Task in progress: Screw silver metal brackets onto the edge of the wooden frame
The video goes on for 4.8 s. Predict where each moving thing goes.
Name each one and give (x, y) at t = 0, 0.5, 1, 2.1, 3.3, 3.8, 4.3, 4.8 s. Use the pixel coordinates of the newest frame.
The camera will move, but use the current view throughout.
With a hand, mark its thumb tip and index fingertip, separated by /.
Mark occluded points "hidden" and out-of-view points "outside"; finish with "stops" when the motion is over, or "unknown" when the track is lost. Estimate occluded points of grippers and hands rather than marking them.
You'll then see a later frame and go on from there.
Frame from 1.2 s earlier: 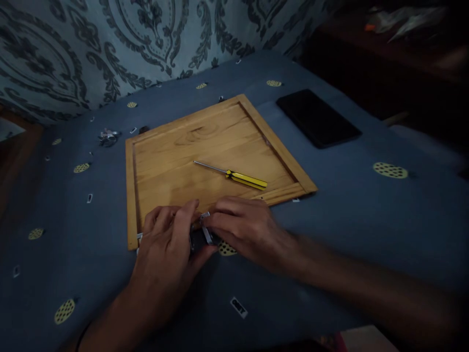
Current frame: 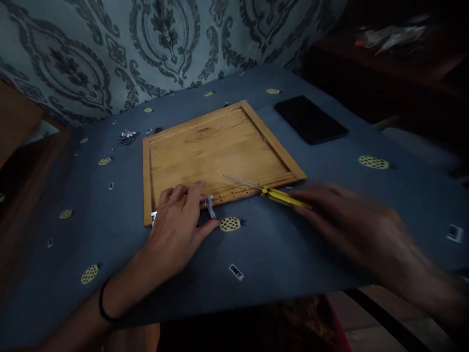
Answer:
yellow and black screwdriver: (268, 193) (255, 227) (231, 224) (263, 229) (261, 178) stops
left hand: (212, 217)/(209, 187) (213, 218)/(209, 189) (159, 220)/(165, 209) (191, 244)/(195, 229) (195, 248)/(197, 250) (196, 247)/(204, 243) (194, 255)/(205, 254) (201, 261)/(212, 269)
right hand: (296, 204)/(281, 195) (287, 241)/(272, 232) (260, 229)/(246, 229) (293, 228)/(276, 226) (282, 187)/(275, 179) (291, 185)/(285, 177) (222, 221)/(213, 223) (210, 258)/(211, 265)

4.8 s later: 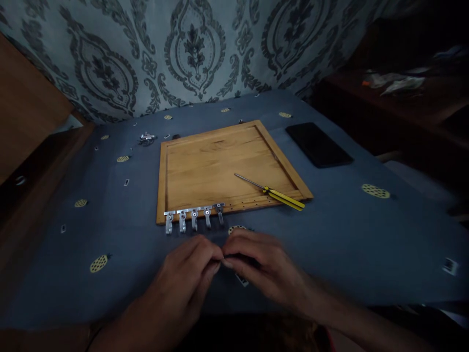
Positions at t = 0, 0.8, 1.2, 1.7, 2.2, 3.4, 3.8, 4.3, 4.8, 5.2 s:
small metal screw: hidden (218, 236) (204, 208) (214, 214) (216, 214) (219, 209) (222, 204) (224, 206) (222, 207) (221, 208)
left hand: (214, 260)/(225, 269) (208, 236)/(215, 241) (198, 208)/(205, 207) (209, 214)/(215, 216) (212, 213)/(219, 215) (213, 208)/(220, 211) (218, 202)/(222, 207) (219, 202)/(223, 209) (219, 202)/(220, 210) (219, 204)/(217, 212)
right hand: (222, 259)/(222, 267) (225, 233)/(224, 235) (220, 229)/(223, 226) (221, 229)/(221, 231) (223, 230)/(219, 232) (225, 227)/(223, 234) stops

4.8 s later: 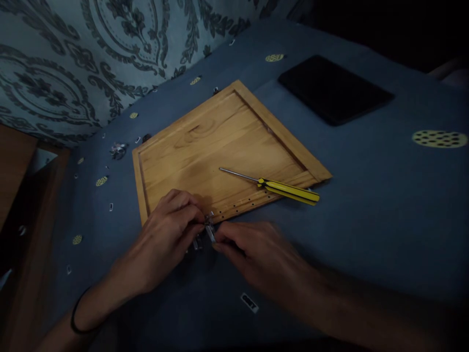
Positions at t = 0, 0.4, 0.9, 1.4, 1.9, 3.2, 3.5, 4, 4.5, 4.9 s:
left hand: (200, 219)/(205, 227) (203, 218)/(203, 229) (203, 217)/(201, 227) (207, 218)/(212, 222) (207, 217)/(209, 225) (210, 240)/(203, 211) (208, 237)/(202, 210) (216, 243)/(204, 212) stops
right hand: (216, 239)/(219, 253) (216, 240)/(219, 253) (216, 240)/(220, 254) (216, 240)/(221, 253) (217, 240)/(222, 254) (216, 241)/(217, 253) (214, 239)/(216, 252) (212, 236)/(215, 250) (216, 214)/(207, 219) (215, 218)/(206, 221)

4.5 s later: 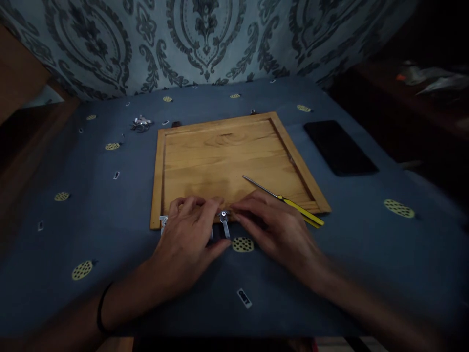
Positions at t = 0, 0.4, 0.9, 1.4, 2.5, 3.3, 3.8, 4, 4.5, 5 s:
right hand: (240, 211)/(229, 214) (233, 216)/(223, 216) (232, 216)/(230, 221) (233, 219)/(233, 225) (230, 219)/(236, 229) (228, 217)/(231, 223) (222, 213)/(230, 222) (221, 207)/(231, 223) (239, 220)/(231, 218) (236, 219)/(227, 214)

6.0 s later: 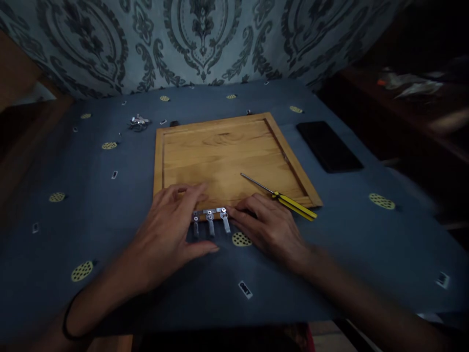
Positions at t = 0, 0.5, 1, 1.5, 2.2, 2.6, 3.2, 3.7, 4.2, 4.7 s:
yellow and black screwdriver: (279, 197) (279, 197) (279, 197) (279, 197) (279, 197) (279, 197) (279, 197) (287, 195) (304, 192) (281, 203)
left hand: (212, 240)/(209, 186) (210, 236)/(216, 194) (211, 231)/(216, 195) (214, 236)/(214, 193) (224, 236)/(224, 197) (222, 231)/(225, 195) stops
right hand: (231, 216)/(228, 215) (232, 215)/(229, 215) (232, 215)/(229, 216) (232, 215)/(229, 216) (232, 215)/(228, 216) (231, 216)/(229, 216) (258, 209)/(249, 194) (298, 206)/(289, 191) (350, 173)/(334, 169) (303, 199)/(295, 188)

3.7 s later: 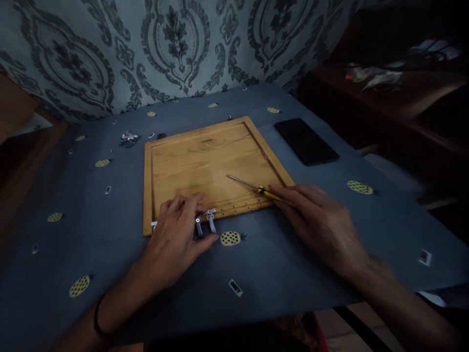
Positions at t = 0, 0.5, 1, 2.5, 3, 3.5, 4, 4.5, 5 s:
yellow and black screwdriver: (265, 192) (257, 187) (243, 199) (239, 175) (238, 183) (233, 186) (200, 194) (218, 177) (219, 180)
right hand: (276, 201)/(266, 188) (283, 167)/(274, 165) (257, 194)/(251, 185) (221, 169)/(251, 175) (225, 181)/(248, 182) (221, 183)/(232, 180) (191, 198)/(202, 192) (204, 181)/(220, 171) (208, 177)/(221, 175)

